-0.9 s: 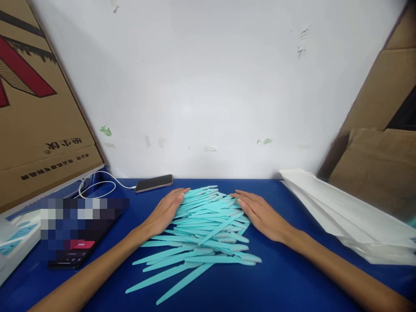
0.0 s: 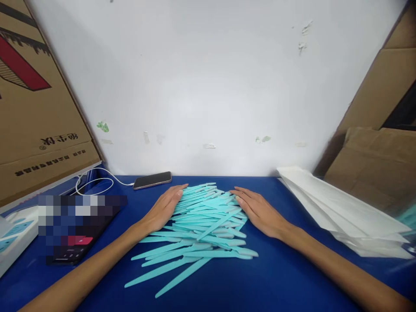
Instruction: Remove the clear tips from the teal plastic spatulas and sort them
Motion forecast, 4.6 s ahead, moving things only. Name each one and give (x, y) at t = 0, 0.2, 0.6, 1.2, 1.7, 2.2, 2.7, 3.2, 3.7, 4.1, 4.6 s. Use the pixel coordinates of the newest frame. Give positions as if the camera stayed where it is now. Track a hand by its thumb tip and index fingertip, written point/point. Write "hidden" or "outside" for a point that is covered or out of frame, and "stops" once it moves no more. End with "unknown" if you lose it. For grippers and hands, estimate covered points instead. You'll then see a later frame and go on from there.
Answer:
left hand: (181, 191)/(189, 185) (179, 190)/(183, 186) (175, 187)/(180, 187) (176, 186)/(181, 183) stops
right hand: (239, 202)/(229, 192) (240, 201)/(230, 192) (242, 199)/(232, 190) (244, 198)/(233, 198) (248, 198)/(234, 194) (246, 196)/(235, 192) (247, 194)/(237, 189) (248, 192)/(238, 188) (248, 192)/(239, 186) (248, 192)/(239, 187) (249, 191)/(241, 190)

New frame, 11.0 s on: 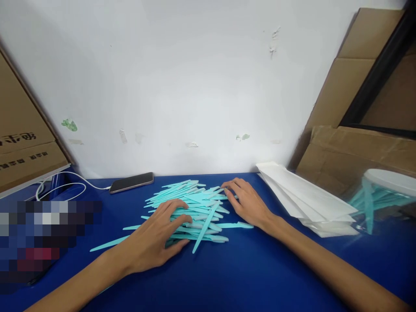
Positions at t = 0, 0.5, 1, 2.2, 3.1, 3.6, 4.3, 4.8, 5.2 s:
pile of teal plastic spatulas: (187, 212) (186, 213) (187, 213) (179, 218) (182, 210) (182, 205) stops
left hand: (185, 239)/(192, 227) (186, 242)/(196, 231) (185, 235)/(197, 219) (164, 198)/(166, 202) (160, 193)/(162, 202) (162, 195)/(166, 202) (174, 226)/(195, 219) (181, 235)/(201, 215) (198, 265)/(214, 265)
right hand: (228, 191)/(222, 189) (217, 224)/(210, 219) (221, 214)/(214, 211) (195, 256)/(186, 239) (157, 254)/(147, 242) (163, 239)/(158, 232) (202, 221)/(204, 221) (229, 205)/(226, 207) (239, 227)/(239, 232)

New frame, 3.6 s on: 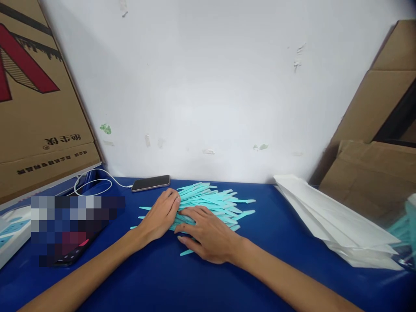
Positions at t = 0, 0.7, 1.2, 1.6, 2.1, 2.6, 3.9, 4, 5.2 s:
teal plastic spatula: hidden hidden hidden (257, 240) (259, 260) stops
teal plastic spatula: hidden hidden hidden hidden hidden (224, 216) hidden hidden (257, 250)
left hand: (180, 197)/(183, 205) (192, 229)/(211, 225) (199, 239)/(220, 222) (216, 273)/(231, 275) (208, 247)/(208, 247) (204, 233)/(208, 232) (201, 235)/(203, 236) (204, 243)/(205, 244) (207, 249)/(206, 246)
right hand: (181, 241)/(176, 233) (219, 228)/(220, 228) (247, 215)/(243, 217) (257, 239)/(257, 244) (253, 214)/(256, 225) (248, 215)/(242, 217) (243, 212)/(230, 210) (248, 210)/(239, 207) (241, 230)/(242, 233)

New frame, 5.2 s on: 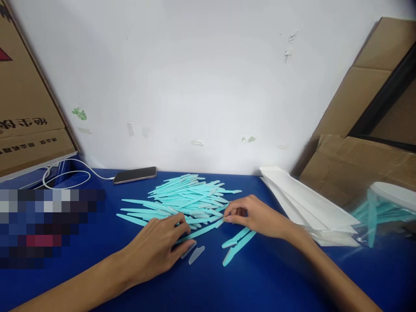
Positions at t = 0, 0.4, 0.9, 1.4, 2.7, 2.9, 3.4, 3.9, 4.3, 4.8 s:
teal plastic spatula: (202, 231) (206, 226) (214, 212) (255, 209) (223, 235) (231, 244) stops
teal plastic spatula: hidden hidden hidden hidden hidden hidden (159, 230) (160, 214) (184, 207) (198, 227)
clear plastic tip: hidden hidden hidden (243, 174) (196, 240) stops
left hand: (191, 239)/(190, 237) (182, 233)/(185, 236) (190, 231)/(196, 229) (183, 225)/(193, 215) (186, 233)/(187, 233) (169, 218)/(171, 222) (156, 232)/(161, 233) (168, 218)/(164, 223) (162, 193)/(159, 197) (194, 229)/(184, 241)
right hand: (224, 219)/(226, 223) (227, 206)/(229, 222) (217, 211)/(212, 212) (247, 179)/(243, 191) (217, 229)/(226, 231) (217, 230)/(230, 237) (222, 216)/(225, 222) (221, 212)/(223, 217) (204, 238)/(200, 213) (207, 230)/(209, 230)

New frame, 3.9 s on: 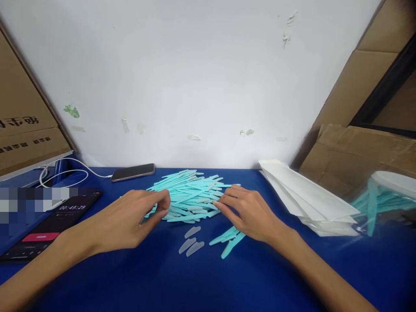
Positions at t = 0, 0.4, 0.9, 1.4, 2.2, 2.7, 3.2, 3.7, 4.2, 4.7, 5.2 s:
teal plastic spatula: (231, 235) (231, 235) (231, 235) (231, 235) (231, 235) (231, 235) (231, 235) (231, 235) (231, 235) (231, 235) (239, 224)
teal plastic spatula: (153, 211) (174, 202) (192, 221) (219, 212) (234, 223) (233, 222) (233, 222) (233, 222) (233, 222) (233, 222) (235, 220)
teal plastic spatula: hidden hidden hidden hidden (207, 220) (198, 225) (204, 207) (236, 189) (205, 212) (232, 212) (239, 215)
clear plastic tip: (195, 248) (195, 248) (195, 248) (195, 248) (195, 251) (195, 265) stops
clear plastic tip: (187, 245) (187, 245) (187, 245) (187, 245) (189, 250) (192, 253) stops
clear plastic tip: (192, 231) (192, 231) (192, 231) (192, 231) (192, 231) (192, 231) (192, 231) (192, 231) (192, 231) (192, 231) (195, 246)
left hand: (165, 214)/(161, 219) (155, 189)/(152, 193) (190, 224)/(181, 236) (187, 226)/(182, 234) (196, 257)/(201, 249) (187, 230)/(189, 225) (183, 220)/(187, 220) (179, 224)/(190, 204) (181, 223)/(181, 235) (189, 237)/(192, 241) (198, 267)/(206, 236)
right hand: (217, 206)/(221, 211) (200, 232)/(196, 208) (203, 224)/(206, 224) (230, 204)/(232, 209) (221, 223)/(222, 219) (216, 221)/(218, 218) (214, 207)/(211, 202) (232, 185)/(225, 193) (219, 211)/(211, 209) (236, 214)/(233, 213) (239, 246)/(230, 222)

